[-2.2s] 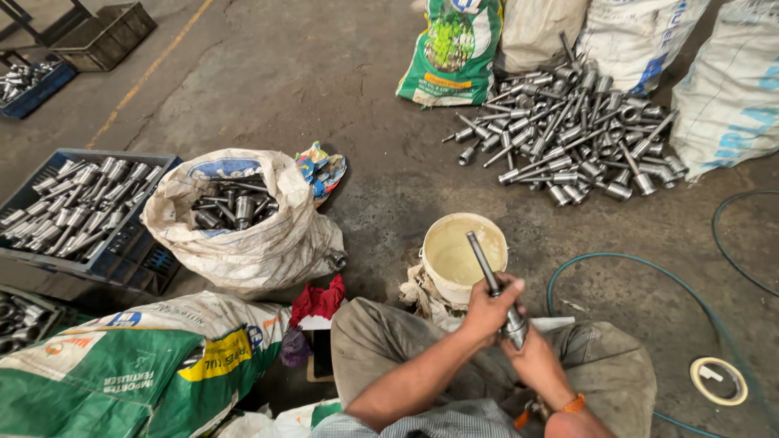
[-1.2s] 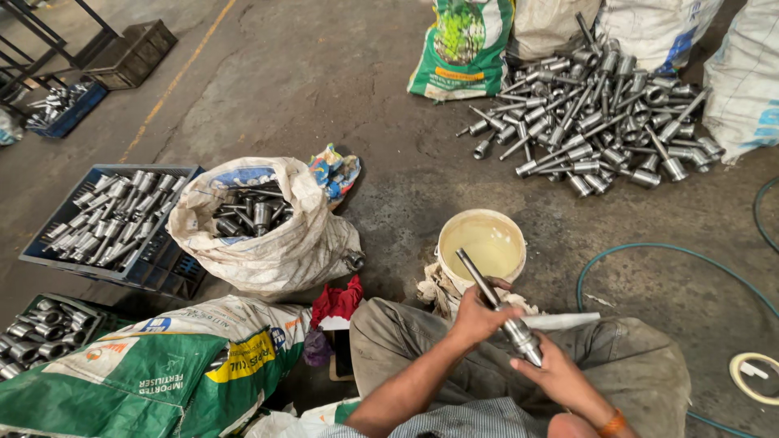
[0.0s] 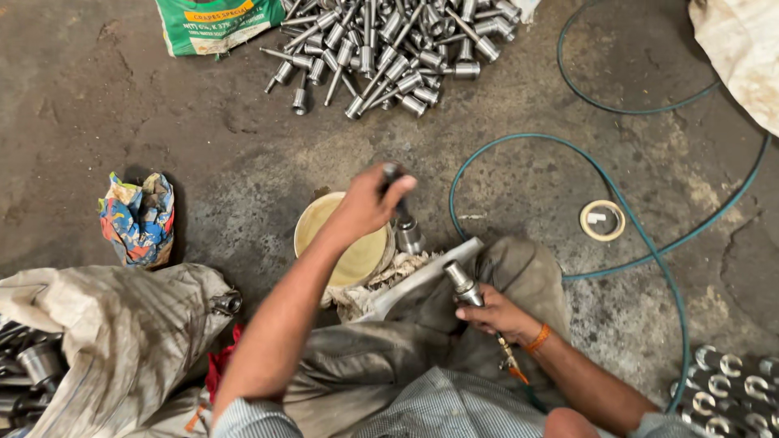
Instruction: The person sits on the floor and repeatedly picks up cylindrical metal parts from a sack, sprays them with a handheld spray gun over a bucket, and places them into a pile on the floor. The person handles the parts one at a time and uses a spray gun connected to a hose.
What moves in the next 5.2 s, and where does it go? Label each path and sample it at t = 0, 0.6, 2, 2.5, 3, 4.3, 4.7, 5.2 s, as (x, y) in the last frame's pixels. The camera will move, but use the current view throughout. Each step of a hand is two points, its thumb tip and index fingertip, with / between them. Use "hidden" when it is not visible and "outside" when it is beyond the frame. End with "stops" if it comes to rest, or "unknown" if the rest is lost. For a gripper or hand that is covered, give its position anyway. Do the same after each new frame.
metal spray nozzle with orange valve and hose: (466, 290) (464, 266) (467, 265) (414, 315) (412, 339) (410, 302) (417, 312) (414, 328)
steel shaft with cylindrical cup: hidden hidden hidden (251, 431) (343, 321) (367, 251) (370, 262) (349, 303)
left hand: (409, 185)/(400, 187) (424, 59)/(420, 35) outside outside (279, 308)/(290, 303) (274, 321)/(292, 251) (272, 334)/(289, 262) (310, 333)/(286, 266)
right hand: (459, 314)/(458, 304) (461, 289)/(455, 282) (464, 289)/(478, 293) (409, 340)/(414, 324) (404, 349)/(407, 318) (394, 327)/(399, 315) (402, 339)/(407, 328) (407, 355)/(409, 340)

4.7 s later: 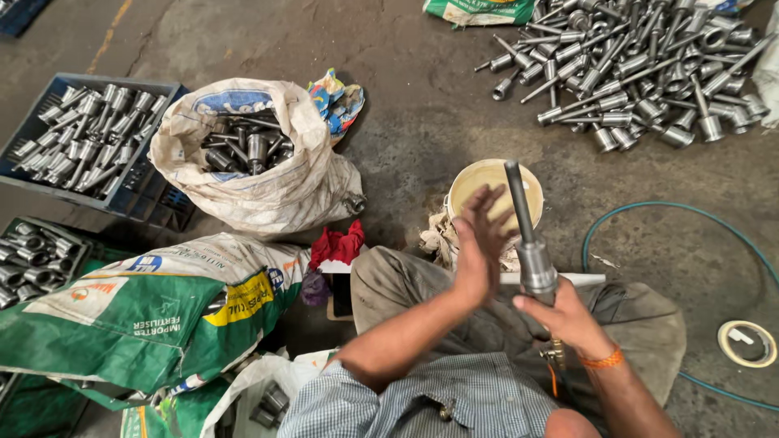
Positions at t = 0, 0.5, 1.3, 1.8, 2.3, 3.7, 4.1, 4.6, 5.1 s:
metal spray nozzle with orange valve and hose: (543, 294) (530, 307) (598, 277) (620, 298) (549, 306) (525, 269) (537, 262) (547, 247) (545, 236)
steel shaft with cylindrical cup: (527, 231) (507, 245) (626, 219) (647, 237) (538, 248) (499, 226) (506, 223) (507, 214) (503, 210)
left hand: (458, 220)/(485, 184) (498, 233)/(489, 183) (544, 369)/(573, 353) (582, 342)/(579, 343) (546, 286)/(559, 304) (517, 247)/(542, 266) (523, 250)/(549, 261) (528, 244)/(551, 256) (528, 242)/(547, 248)
right hand: (516, 308)/(523, 304) (511, 324)/(516, 315) (578, 272)/(579, 280) (590, 298)/(597, 305) (551, 329)/(542, 331) (522, 308)/(533, 271) (548, 289)/(552, 263) (573, 259)/(557, 249) (575, 234)/(548, 233)

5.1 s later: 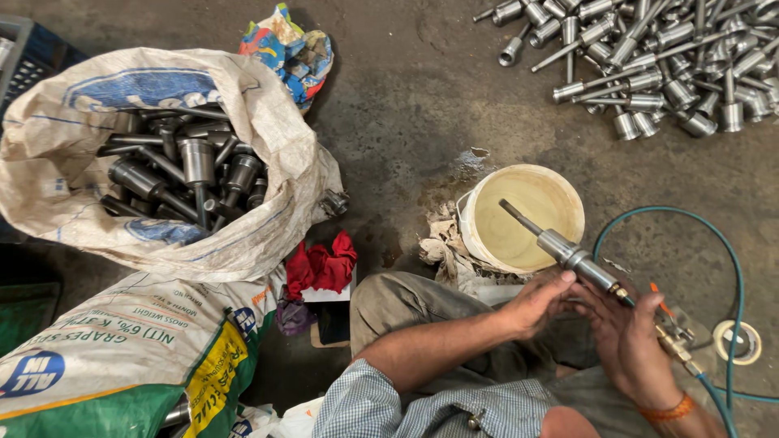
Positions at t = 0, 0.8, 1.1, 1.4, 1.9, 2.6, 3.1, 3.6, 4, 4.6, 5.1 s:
metal spray nozzle with orange valve and hose: (594, 273) (577, 265) (575, 262) (575, 260) (574, 259) (583, 298) (568, 312) (601, 371) (603, 341) (599, 341) (586, 338)
steel shaft with cylindrical cup: (539, 232) (528, 232) (526, 230) (526, 229) (526, 227) (539, 240) (548, 244) (621, 299) (585, 275) (582, 277) (577, 277)
left hand: (568, 274)/(586, 277) (572, 289)/(587, 280) (570, 286)/(584, 276) (570, 285)/(583, 273) (569, 284)/(583, 270) (549, 246)/(571, 260) (565, 255)/(578, 273) (652, 343)/(659, 333) (635, 283)/(622, 268) (629, 321)/(618, 279) (605, 291)/(597, 253)
right hand: (658, 296)/(597, 269) (635, 274)/(586, 260) (627, 269)/(582, 258) (625, 269)/(580, 257) (621, 266)/(580, 255) (614, 337)/(614, 294) (606, 361)/(621, 347) (609, 386)/(560, 368) (581, 340)/(587, 319) (578, 343)/(577, 325) (563, 344)/(572, 341)

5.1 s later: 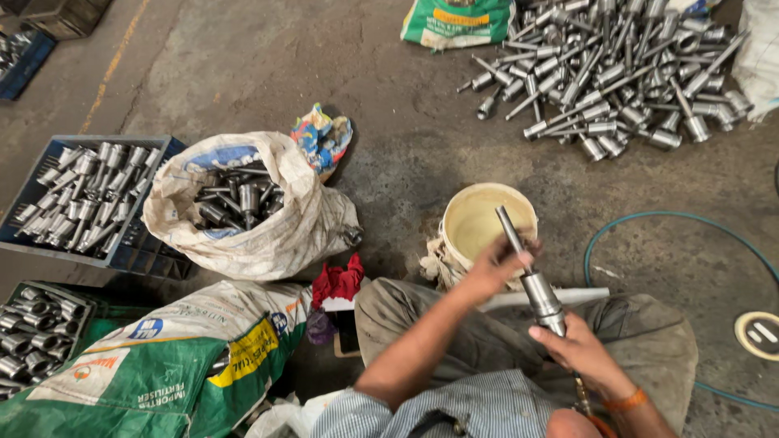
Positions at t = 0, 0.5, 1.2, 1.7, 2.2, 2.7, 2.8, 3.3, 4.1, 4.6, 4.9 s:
metal spray nozzle with orange valve and hose: (554, 324) (554, 336) (579, 329) (589, 309) (607, 307) (619, 295) (617, 294) (609, 304) (520, 325) (534, 342) (513, 322)
steel shaft with cylindrical cup: (526, 263) (530, 273) (557, 248) (612, 54) hidden hidden hidden hidden hidden hidden hidden
steel shaft with cylindrical cup: hidden hidden hidden hidden hidden hidden outside outside (455, 282) (511, 273) (476, 268)
left hand: (533, 263)/(531, 237) (518, 243)/(520, 237) (577, 208)/(555, 209) (624, 61)/(620, 49) (503, 246)/(502, 233) outside outside (292, 431)/(274, 420) (462, 265)/(464, 272) (512, 293)/(498, 237) (441, 256)/(457, 211)
right hand: (532, 329)/(544, 329) (534, 344)/(544, 341) (560, 339)/(564, 320) (576, 324)/(578, 320) (592, 324)/(600, 330) (610, 309)/(616, 319) (606, 308)/(613, 318) (593, 318)/(606, 330) (507, 332)/(518, 308) (530, 365)/(522, 353) (501, 335)/(505, 314)

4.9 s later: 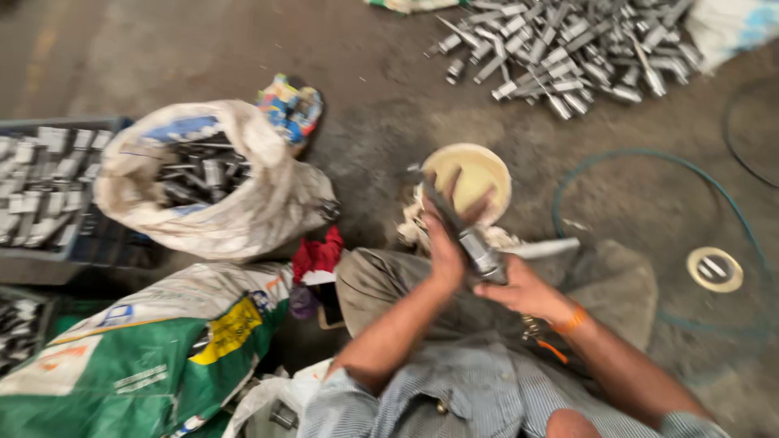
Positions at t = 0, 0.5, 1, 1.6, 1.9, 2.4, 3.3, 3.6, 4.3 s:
metal spray nozzle with orange valve and hose: (493, 274) (495, 277) (497, 259) (565, 189) (583, 215) (520, 251) (508, 238) (513, 233) (521, 211)
steel shaft with cylindrical cup: (455, 224) (460, 220) (458, 207) (577, 130) (590, 150) (511, 186) (472, 199) (475, 198) (476, 190)
left hand: (422, 211)/(434, 169) (421, 205)/(418, 178) (445, 198)/(462, 183) (561, 300)/(564, 277) (555, 254)/(548, 249) (504, 217)/(538, 233) (500, 221)/(514, 227) (502, 221)/(516, 223) (505, 220)/(516, 215)
right hand: (482, 287)/(485, 267) (477, 285)/(482, 264) (485, 273)/(494, 253) (543, 196)/(553, 202) (556, 225)/(565, 225) (531, 262)/(530, 251) (512, 275)/(516, 236) (528, 264)/(532, 233) (563, 212)/(532, 211)

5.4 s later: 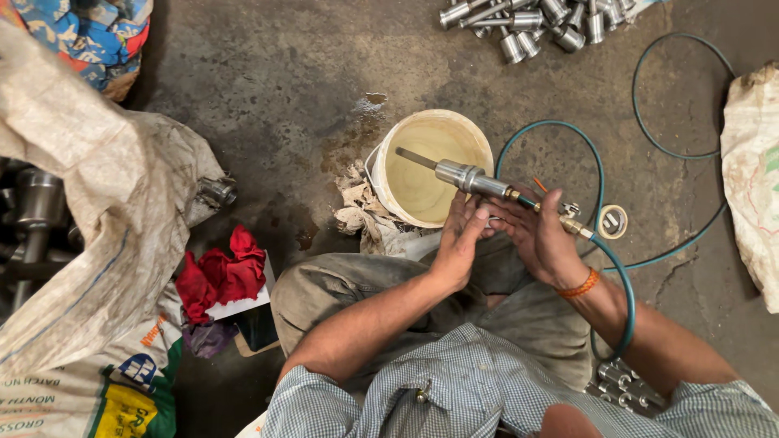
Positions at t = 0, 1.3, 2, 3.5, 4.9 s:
metal spray nozzle with orange valve and hose: (491, 187) (458, 190) (467, 193) (537, 266) (508, 265)
steel shaft with cylindrical cup: (436, 167) (452, 180) (446, 179) (515, 180) (506, 215)
left hand: (484, 210)/(471, 182) (461, 182)/(475, 169) (452, 205)/(465, 197) (540, 215)/(537, 209) (532, 268)/(530, 219)
right hand: (559, 191)/(507, 186) (478, 196)/(450, 217) (480, 202)/(450, 205) (546, 268)/(527, 249) (497, 275)/(482, 266)

